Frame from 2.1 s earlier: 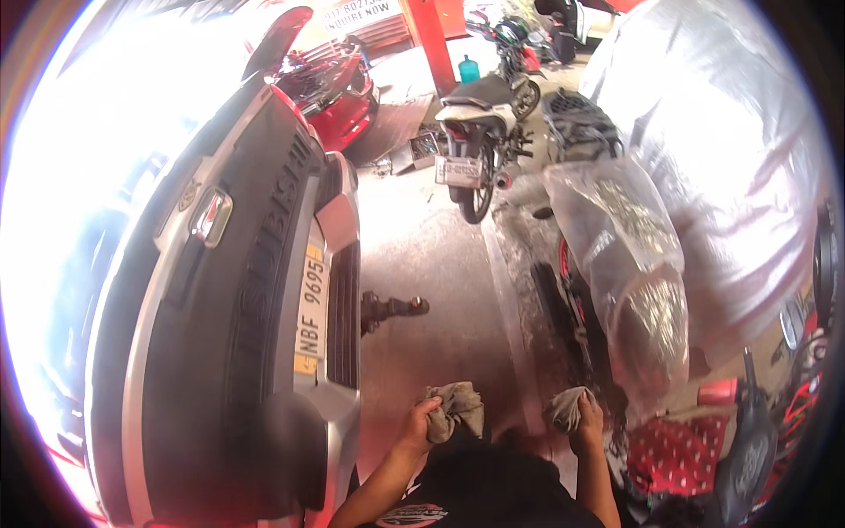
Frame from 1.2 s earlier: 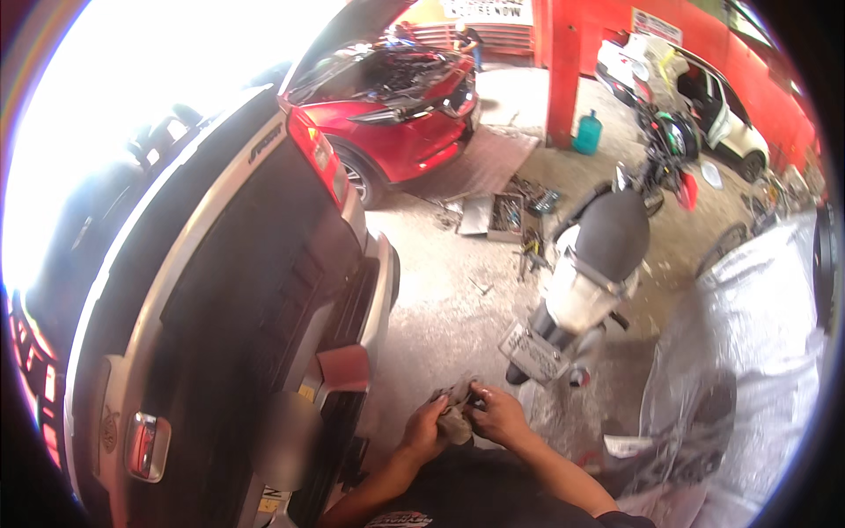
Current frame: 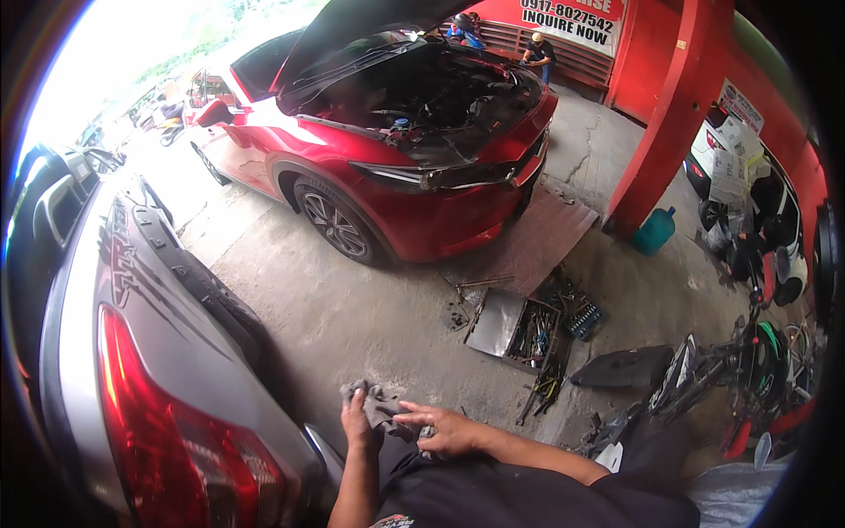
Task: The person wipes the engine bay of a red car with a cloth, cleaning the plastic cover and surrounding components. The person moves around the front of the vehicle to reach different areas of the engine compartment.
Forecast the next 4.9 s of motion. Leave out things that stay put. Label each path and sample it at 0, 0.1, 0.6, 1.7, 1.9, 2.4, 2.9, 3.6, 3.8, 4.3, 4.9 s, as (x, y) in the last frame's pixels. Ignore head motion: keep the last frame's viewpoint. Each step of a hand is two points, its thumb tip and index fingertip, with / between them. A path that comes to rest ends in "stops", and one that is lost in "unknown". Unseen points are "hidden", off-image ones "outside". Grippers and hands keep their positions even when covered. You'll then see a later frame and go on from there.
beige-gray cloth rag: (371, 403) (361, 394) (413, 240) (490, 138) (466, 146) (473, 153) (462, 157) (482, 143) (461, 146) (475, 138) (511, 124)
gray cloth rag: (429, 437) (440, 405) (438, 278) (448, 319) (418, 329) (430, 310) (427, 321) (425, 322) (428, 324) (441, 313) (437, 322)
left hand: (359, 393)/(367, 387) (336, 383)/(355, 376) (397, 226)/(410, 224) (486, 148)/(496, 141) (462, 151)/(475, 146) (468, 159)/(481, 159) (451, 162)/(468, 165) (472, 151)/(483, 145) (452, 153)/(462, 144) (469, 142)/(476, 137) (507, 127)/(514, 123)
right hand: (424, 444)/(401, 418) (431, 404)/(415, 381) (436, 249)/(431, 251) (462, 309)/(461, 317) (439, 322)/(434, 328) (450, 304)/(447, 308) (444, 314)/(440, 319) (439, 316)/(436, 320) (444, 318)/(440, 321) (453, 304)/(450, 308) (452, 316)/(450, 321)

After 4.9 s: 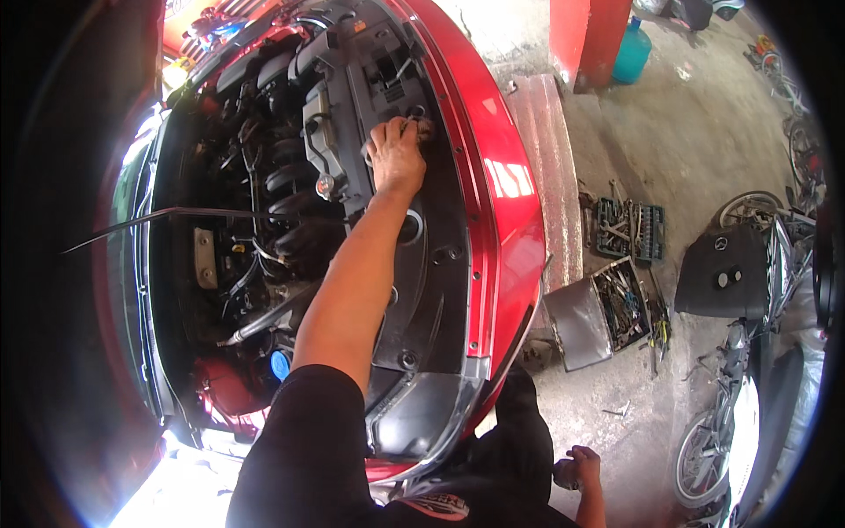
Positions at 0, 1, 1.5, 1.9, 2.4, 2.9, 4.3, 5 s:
beige-gray cloth rag: (412, 132) (421, 170) (438, 262) (380, 157) (402, 178) (391, 218) (399, 210) (427, 289)
gray cloth rag: (566, 473) (586, 471) (579, 469) (583, 471) (580, 458) stops
left hand: (411, 145)/(414, 122) (448, 190)/(452, 169) (468, 283)/(474, 250) (382, 174)/(382, 155) (400, 206)/(402, 189) (400, 244)/(403, 228) (396, 217)/(398, 199) (452, 314)/(461, 290)
right hand: (574, 452)/(572, 450) (593, 450)/(591, 447) (586, 449)/(584, 448) (592, 450)/(589, 449) (590, 435)/(587, 434) (588, 437)/(585, 436) (592, 443)/(587, 442) (594, 438)/(591, 438)

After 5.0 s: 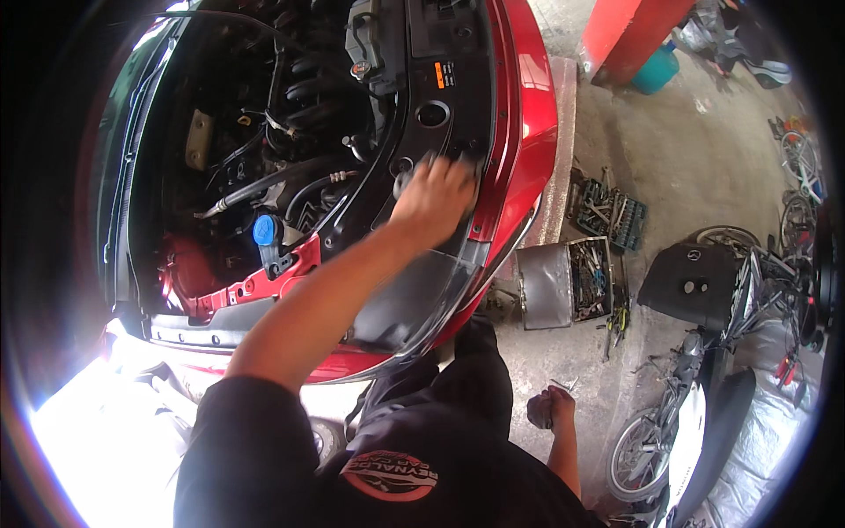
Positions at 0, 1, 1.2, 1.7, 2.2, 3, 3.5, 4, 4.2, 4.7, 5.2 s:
beige-gray cloth rag: (436, 176) (386, 273) (364, 292) (403, 292) (455, 258) (454, 268) (399, 260) (430, 255) (411, 261) (335, 314) (406, 356)
gray cloth rag: (540, 411) (530, 438) (546, 428) (545, 434) (546, 432) (540, 438) (539, 431) (532, 432) (543, 417) (541, 431) (563, 414)
left hand: (454, 204)/(468, 184) (377, 304)/(396, 276) (365, 314)/(385, 281) (421, 318)/(431, 295) (444, 287)/(455, 269) (444, 286)/(464, 265) (388, 294)/(388, 276) (422, 273)/(422, 252) (423, 278)/(412, 255) (358, 326)/(356, 320) (433, 322)/(422, 314)
right hand: (552, 389)/(547, 389) (540, 428)/(539, 425) (561, 412)/(555, 410) (553, 417)/(548, 421) (554, 415)/(550, 413) (551, 422)/(547, 419) (550, 415)/(546, 411) (533, 419)/(535, 421) (554, 397)/(549, 400) (546, 418)/(543, 424) (559, 409)/(567, 412)

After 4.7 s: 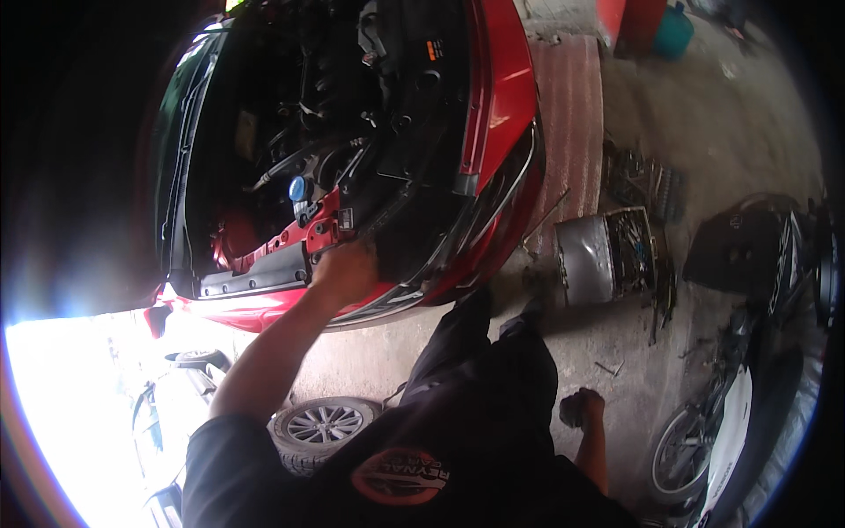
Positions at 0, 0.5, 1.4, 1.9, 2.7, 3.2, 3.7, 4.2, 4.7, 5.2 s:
beige-gray cloth rag: (354, 253) (418, 296) (284, 252) (308, 236) (299, 256) (325, 257) (318, 261) (306, 266) (301, 254) (314, 277)
gray cloth rag: (572, 409) (595, 390) (547, 413) (527, 421) (520, 407) (441, 449) (425, 439) (417, 437) (420, 433) (455, 424)
left hand: (374, 265)/(374, 262) (440, 260)/(433, 256) (294, 250)/(299, 248) (317, 209)/(316, 210) (304, 269)/(297, 232) (318, 274)/(322, 244) (313, 273)/(318, 253) (284, 272)/(307, 273) (284, 255)/(310, 247) (294, 277)/(316, 273)
right hand: (577, 395)/(574, 402) (590, 384)/(598, 388) (545, 399)/(549, 404) (525, 407)/(529, 410) (523, 395)/(527, 399) (449, 438)/(450, 436) (437, 430)/(437, 427) (431, 426)/(434, 422) (434, 423)/(436, 420) (470, 412)/(470, 409)

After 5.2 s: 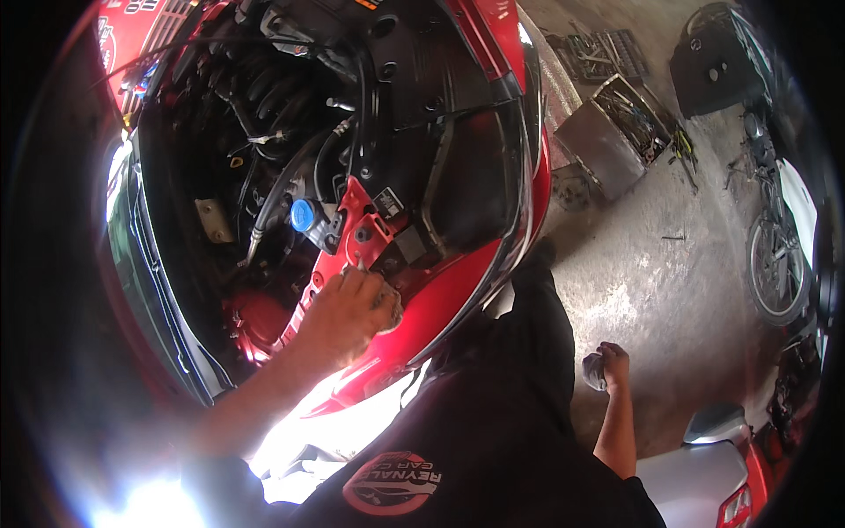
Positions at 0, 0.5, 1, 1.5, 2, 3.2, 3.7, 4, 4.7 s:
beige-gray cloth rag: (385, 306) (327, 287) (395, 292) (402, 291) (400, 289) (284, 363) (277, 372) (303, 357) (259, 382)
gray cloth rag: (595, 370) (607, 366) (610, 336) (608, 350) (612, 332) (592, 363) (583, 384) (578, 385) (588, 361)
left hand: (361, 321)/(385, 299) (322, 305)/(341, 278) (385, 316)/(406, 274) (395, 308)/(407, 277) (396, 308)/(404, 291) (291, 372)/(287, 363) (290, 376)/(283, 366) (314, 363)/(304, 349) (268, 384)/(264, 372)
right hand: (604, 349)/(600, 346) (614, 341)/(610, 340) (614, 313)/(610, 310) (614, 330)/(609, 327) (615, 307)/(610, 309) (588, 354)/(594, 355) (583, 367)/(584, 369) (576, 363)/(575, 368) (584, 348)/(588, 350)

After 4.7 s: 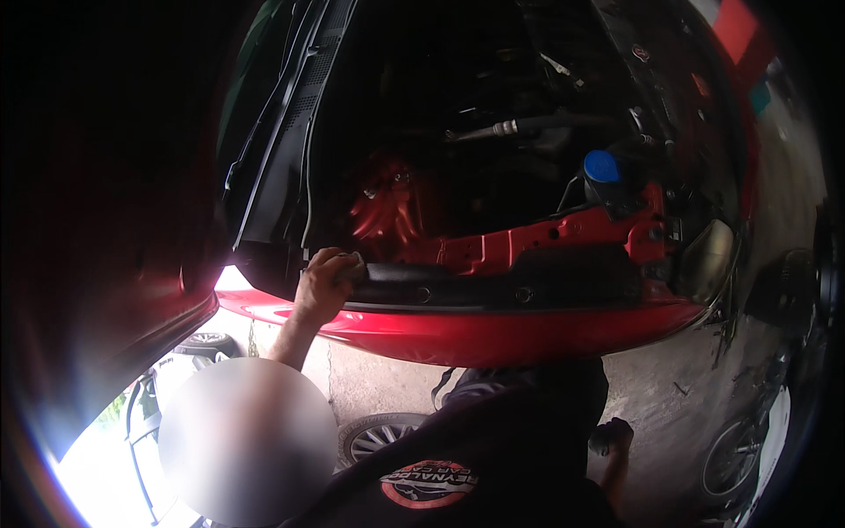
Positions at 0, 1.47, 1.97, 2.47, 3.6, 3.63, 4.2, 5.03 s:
beige-gray cloth rag: (351, 267) (315, 278) (320, 274) (412, 271) (435, 253) (423, 254) (315, 258) (389, 245)
gray cloth rag: (602, 438) (634, 455) (639, 435) (637, 430) (606, 459) (601, 459) (576, 472) (572, 469)
left hand: (359, 278)/(370, 261) (335, 284)/(329, 284) (334, 288)/(328, 289) (422, 292)/(409, 292) (489, 299)/(480, 295) (476, 300)/(467, 297) (336, 290)/(330, 290) (412, 255)/(413, 245)
right hand: (607, 426)/(608, 430) (644, 437)/(640, 439) (642, 427)/(643, 431) (640, 421)/(642, 425) (614, 443)/(614, 444) (613, 443)/(611, 444) (582, 457)/(580, 454) (585, 453)/(582, 453)

